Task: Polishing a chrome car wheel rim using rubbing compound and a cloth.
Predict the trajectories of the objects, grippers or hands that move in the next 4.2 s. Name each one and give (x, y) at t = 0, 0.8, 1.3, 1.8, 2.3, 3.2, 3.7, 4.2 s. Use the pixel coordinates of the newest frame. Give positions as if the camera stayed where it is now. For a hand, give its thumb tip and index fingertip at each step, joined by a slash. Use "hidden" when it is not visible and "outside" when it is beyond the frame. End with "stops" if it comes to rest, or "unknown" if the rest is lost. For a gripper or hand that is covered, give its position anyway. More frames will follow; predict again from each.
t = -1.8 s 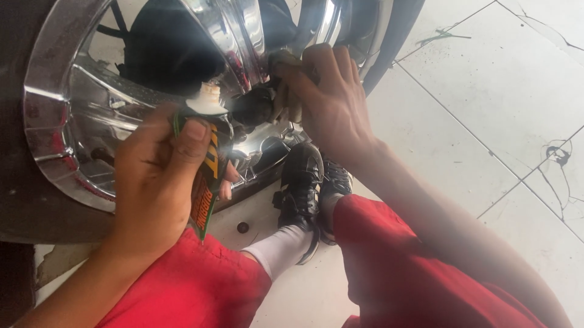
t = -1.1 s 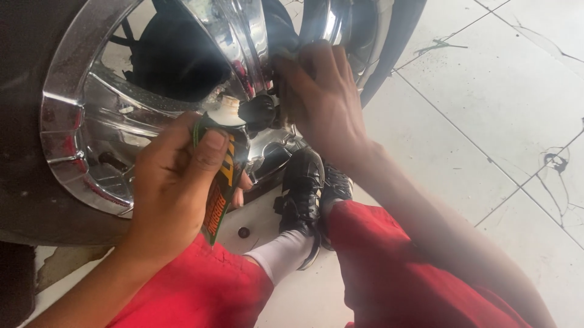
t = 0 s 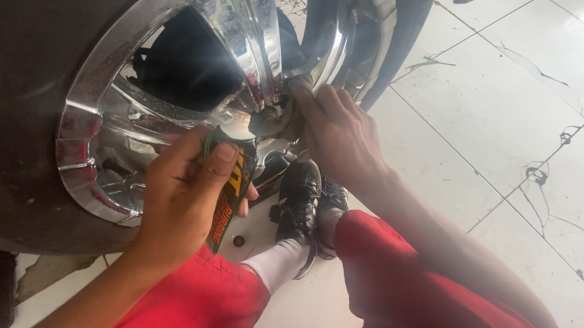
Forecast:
green rubbing compound tube: (230, 180) (237, 186) (235, 188) (240, 190) (235, 186) (243, 178) (246, 179) (233, 172)
dirty olive polishing cloth: (297, 102) (305, 75) (299, 97) (298, 100) (310, 79) (319, 98) (317, 99) (322, 91)
left hand: (229, 148)/(244, 154) (237, 152)/(245, 170) (234, 157)/(248, 170) (240, 161)/(253, 170) (233, 155)/(245, 169) (242, 141)/(255, 154) (246, 143)/(258, 159) (231, 136)/(245, 142)
right hand: (307, 124)/(297, 84) (331, 60)/(322, 37) (328, 108)/(312, 63) (328, 106)/(308, 64) (333, 70)/(327, 24) (336, 89)/(329, 48) (338, 94)/(328, 52) (338, 95)/(342, 45)

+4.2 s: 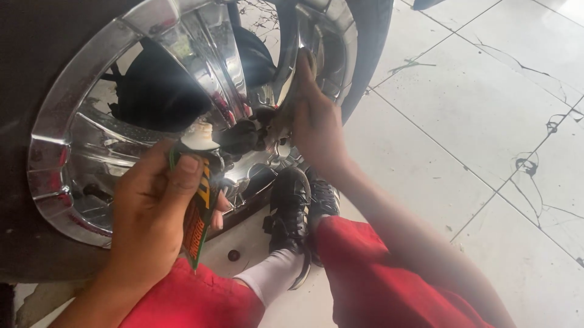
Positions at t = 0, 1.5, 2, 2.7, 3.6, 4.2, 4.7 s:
green rubbing compound tube: (199, 193) (212, 183) (195, 178) (226, 182) (258, 174) (248, 180) (238, 182)
dirty olive polishing cloth: (292, 102) (317, 94) (313, 96) (305, 104) (296, 73) (291, 81) (285, 112)
left hand: (192, 159)/(211, 161) (204, 152)/(215, 167) (186, 147)/(201, 158) (219, 147)/(236, 158) (257, 129)/(275, 130) (246, 136)/(263, 137) (226, 137)/(253, 147)
right hand: (308, 104)/(306, 57) (300, 109)/(301, 66) (327, 78)/(326, 42) (322, 86)/(316, 53) (301, 82)/(289, 53) (291, 96)/(285, 74) (287, 83)/(275, 73)

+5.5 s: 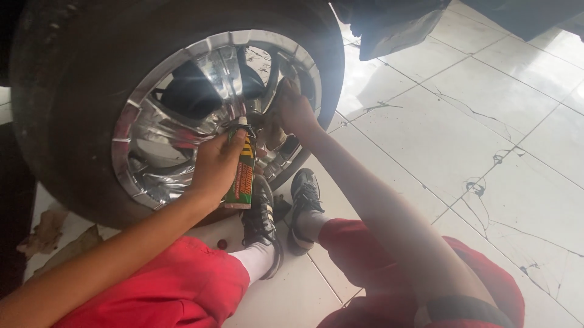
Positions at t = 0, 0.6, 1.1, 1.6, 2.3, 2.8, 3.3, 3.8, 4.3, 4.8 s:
green rubbing compound tube: (242, 164) (234, 174) (236, 174) (237, 170) (233, 182) (235, 188) (237, 206) (237, 197) (240, 210) (225, 209)
dirty olive polishing cloth: (276, 118) (315, 139) (292, 128) (278, 154) (269, 167) (290, 177) (279, 186) (281, 194) (268, 184) (254, 192)
left hand: (242, 133)/(255, 143) (236, 146)/(248, 154) (240, 147)/(250, 153) (240, 150)/(253, 160) (240, 164)/(248, 169) (245, 166)/(252, 175) (248, 191)/(254, 193) (243, 191)/(249, 188) (248, 210)/(254, 207) (235, 202)/(239, 193)
right hand: (281, 107)/(282, 99) (328, 125)/(316, 119) (300, 132)/(300, 103) (299, 142)/(274, 130) (287, 155)/(260, 147) (304, 159)/(281, 153) (290, 167)/(268, 166) (289, 182)/(273, 178) (279, 166)/(269, 161) (265, 184)/(252, 181)

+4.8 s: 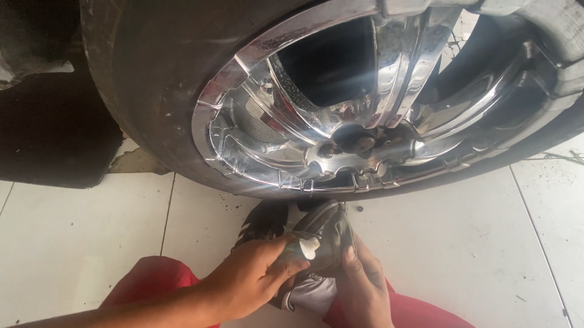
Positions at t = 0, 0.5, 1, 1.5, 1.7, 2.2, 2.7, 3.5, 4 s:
green rubbing compound tube: (285, 262) (291, 246) (294, 259) (294, 274) (294, 274) (292, 273) (290, 273) (287, 272) (284, 270)
dirty olive polishing cloth: (330, 244) (332, 253) (334, 264) (335, 272) (333, 275) (328, 278) (328, 277) (330, 282) (330, 282)
left hand: (303, 264)/(312, 245) (307, 236)/(306, 240) (304, 254)/(309, 257) (309, 269)/(323, 255) (308, 269)/(320, 257) (305, 270)/(318, 256) (301, 268)/(311, 264) (297, 266)/(306, 262) (295, 265)/(299, 267)
right hand: (353, 248)/(334, 220) (365, 247)/(335, 221) (363, 261)/(331, 233) (358, 268)/(325, 239) (355, 268)/(318, 241) (350, 274)/(321, 244) (353, 274)/(322, 246) (347, 255)/(329, 265) (344, 254)/(328, 262)

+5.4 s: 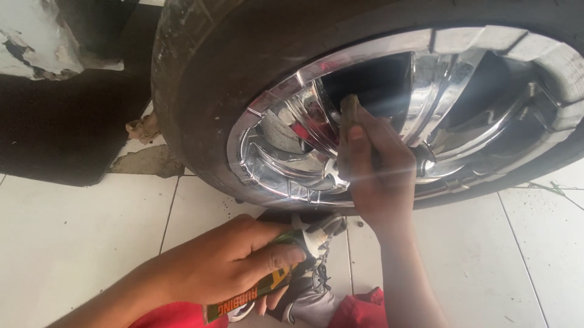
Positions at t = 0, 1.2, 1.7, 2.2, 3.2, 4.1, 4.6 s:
green rubbing compound tube: (269, 272) (267, 272) (270, 275) (270, 273) (283, 277) (258, 253) (264, 253)
dirty olive polishing cloth: (348, 128) (326, 104) (323, 106) (352, 132) (372, 154) (354, 112) (345, 113)
left hand: (299, 250)/(287, 282) (286, 252)/(278, 290) (297, 257)/(288, 285) (293, 255)/(282, 289) (306, 256)/(297, 289) (272, 225)/(285, 242) (276, 225)/(284, 246)
right hand: (354, 130)/(346, 109) (322, 121)/(325, 99) (310, 113)/(320, 95) (305, 116)/(323, 87) (290, 118)/(318, 84) (304, 144)/(344, 108) (307, 142)/(342, 102)

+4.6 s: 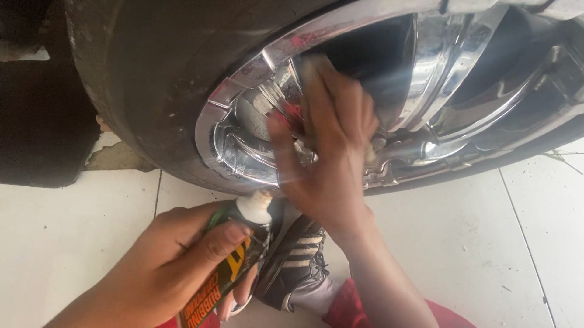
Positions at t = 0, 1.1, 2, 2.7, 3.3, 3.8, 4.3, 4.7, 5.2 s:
green rubbing compound tube: (228, 260) (217, 265) (228, 270) (212, 266) (176, 271) (182, 275) (192, 274) (194, 275) (216, 270)
dirty olive polishing cloth: (315, 87) (302, 81) (282, 87) (321, 120) (315, 119) (311, 112) (303, 107) (309, 107) (303, 103)
left hand: (239, 227)/(253, 248) (222, 240)/(233, 254) (245, 238)/(257, 268) (220, 230)/(246, 247) (180, 233)/(208, 242) (192, 236)/(219, 246) (203, 241)/(225, 253) (207, 237)/(224, 251) (229, 244)/(246, 263)
right hand: (273, 125)/(310, 73) (266, 85)/(284, 55) (274, 90)/(282, 64) (301, 127)/(318, 116) (293, 133)/(308, 111) (292, 143)/(314, 107) (291, 131)/(301, 93) (312, 127)/(312, 100) (307, 92)/(302, 88)

